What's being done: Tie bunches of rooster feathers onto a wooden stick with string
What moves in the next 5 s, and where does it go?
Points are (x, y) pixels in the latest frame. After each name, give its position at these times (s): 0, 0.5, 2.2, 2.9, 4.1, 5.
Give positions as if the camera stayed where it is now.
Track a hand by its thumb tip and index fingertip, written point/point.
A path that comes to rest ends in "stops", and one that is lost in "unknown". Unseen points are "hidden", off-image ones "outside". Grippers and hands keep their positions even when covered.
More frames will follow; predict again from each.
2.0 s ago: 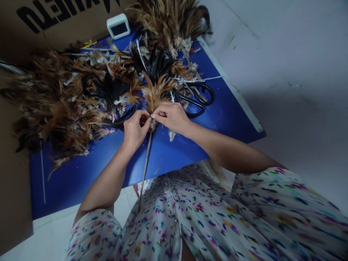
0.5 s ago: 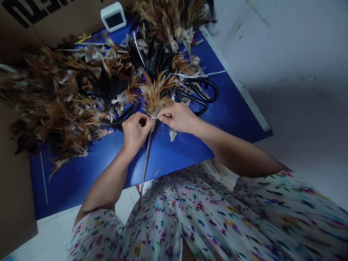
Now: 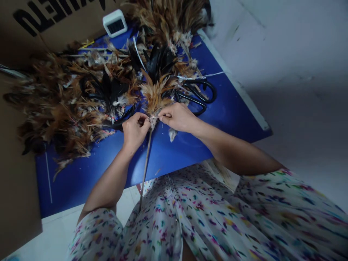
wooden stick with tied feathers: (153, 107) (140, 99) (68, 95) (86, 88) (99, 91) (84, 89)
large black-handled scissors: (191, 94) (191, 94) (203, 100) (163, 122) (164, 120) (178, 116)
length of white string: (155, 117) (150, 112) (123, 96) (124, 152) (139, 158) (145, 147)
left hand: (148, 120)/(148, 119) (144, 112)/(135, 111) (82, 109)/(77, 111) (98, 111)/(91, 110) (108, 111)/(100, 112) (97, 108)/(85, 108)
right hand: (162, 118)/(158, 119) (154, 115)/(150, 115) (199, 110)/(208, 83) (164, 141)/(158, 109) (165, 137)/(159, 104) (176, 128)/(172, 100)

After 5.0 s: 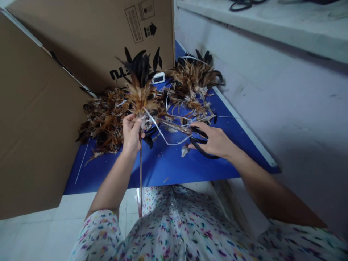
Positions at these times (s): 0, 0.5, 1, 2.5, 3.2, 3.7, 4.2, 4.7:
wooden stick with tied feathers: (139, 107) (118, 101) (136, 107) (163, 114) (165, 112) (170, 111) (171, 112) (161, 112)
large black-handled scissors: (191, 134) (210, 125) (212, 124) stops
length of white string: (167, 143) (204, 159) stops
left hand: (142, 118)/(134, 117) (125, 112)/(112, 107) (137, 116)/(126, 110) (159, 134)/(159, 125) (159, 136)/(157, 128) (162, 138)/(161, 130) (162, 137)/(160, 127) (159, 133)/(156, 122)
right hand: (189, 144)/(189, 124) (210, 131)/(209, 118) (215, 124)/(209, 122) (159, 126)/(165, 133) (162, 119)/(167, 123) (169, 113)/(171, 119) (171, 112)/(173, 117) (172, 112)/(173, 117)

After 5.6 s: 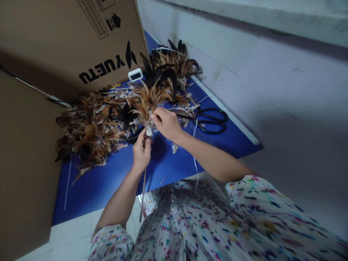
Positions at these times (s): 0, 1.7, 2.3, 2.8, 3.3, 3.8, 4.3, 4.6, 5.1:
wooden stick with tied feathers: (148, 112) (146, 119) (148, 118) (146, 118) (145, 118) (134, 121) (128, 119) (132, 120) (120, 121)
left hand: (149, 139)/(147, 129) (151, 134)/(148, 133) (150, 133)/(148, 133) (146, 131)/(148, 134) (147, 132)/(147, 137) (131, 130)/(140, 136) (127, 128)/(136, 127) (133, 129)/(138, 132) (123, 129)/(127, 132)
right hand: (152, 115)/(155, 120) (151, 115)/(154, 116) (147, 122)/(151, 125) (149, 119)/(154, 122) (148, 118)/(154, 122) (154, 108)/(154, 119) (144, 133)/(147, 133) (139, 139)/(143, 137) (145, 131)/(146, 135)

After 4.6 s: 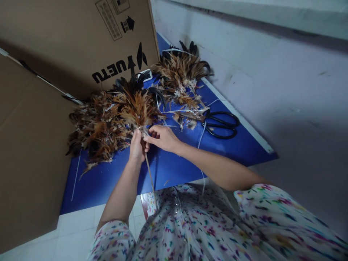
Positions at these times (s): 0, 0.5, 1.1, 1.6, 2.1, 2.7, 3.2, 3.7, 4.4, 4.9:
wooden stick with tied feathers: (140, 120) (128, 119) (107, 121) (100, 123) (101, 122) (127, 119) (135, 119) (141, 119) (160, 115) (161, 114)
small bunch of brown feathers: hidden hidden hidden hidden (131, 121) (147, 110) (152, 113) (142, 118) hidden hidden
left hand: (141, 128)/(145, 132) (131, 128)/(135, 131) (112, 127)/(117, 131) (104, 128)/(111, 132) (106, 127)/(112, 133) (131, 127)/(134, 131) (136, 127)/(139, 131) (144, 128)/(146, 130) unknown
right hand: (145, 138)/(149, 137) (152, 131)/(153, 135) (148, 122)/(144, 121) (138, 122)/(135, 124) (136, 124)/(135, 124) (149, 115)/(151, 115) (156, 116)/(160, 118) (146, 128)/(151, 131) (158, 124)/(165, 130) (157, 124)/(165, 130)

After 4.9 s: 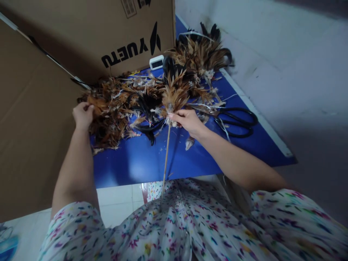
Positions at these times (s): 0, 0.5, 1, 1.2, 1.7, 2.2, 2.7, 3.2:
small bunch of brown feathers: (98, 104) (140, 109) (141, 113) (139, 112) (150, 103) (166, 113) stops
left hand: (95, 106)/(93, 107) (134, 112)/(131, 112) (140, 122)/(139, 123) (135, 119)/(134, 120) (158, 116)/(152, 117) (170, 124)/(164, 126) (169, 124)/(161, 123) (170, 124)/(169, 126)

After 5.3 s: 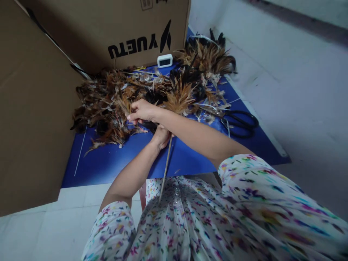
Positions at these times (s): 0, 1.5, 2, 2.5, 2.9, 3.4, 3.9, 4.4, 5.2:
wooden stick with tied feathers: hidden (182, 103) (183, 104) (186, 104) (188, 102) (187, 103) (182, 106) (181, 108) (178, 112)
small bunch of brown feathers: (126, 108) (176, 107) (179, 108) hidden hidden hidden hidden hidden hidden
right hand: (127, 119)/(130, 116) (177, 117)/(183, 119) (177, 119)/(182, 119) (176, 112)/(178, 116) (179, 110)/(179, 114) (179, 111)/(182, 120) (174, 115)/(178, 120) (174, 117)/(174, 118) (151, 109)/(151, 112)

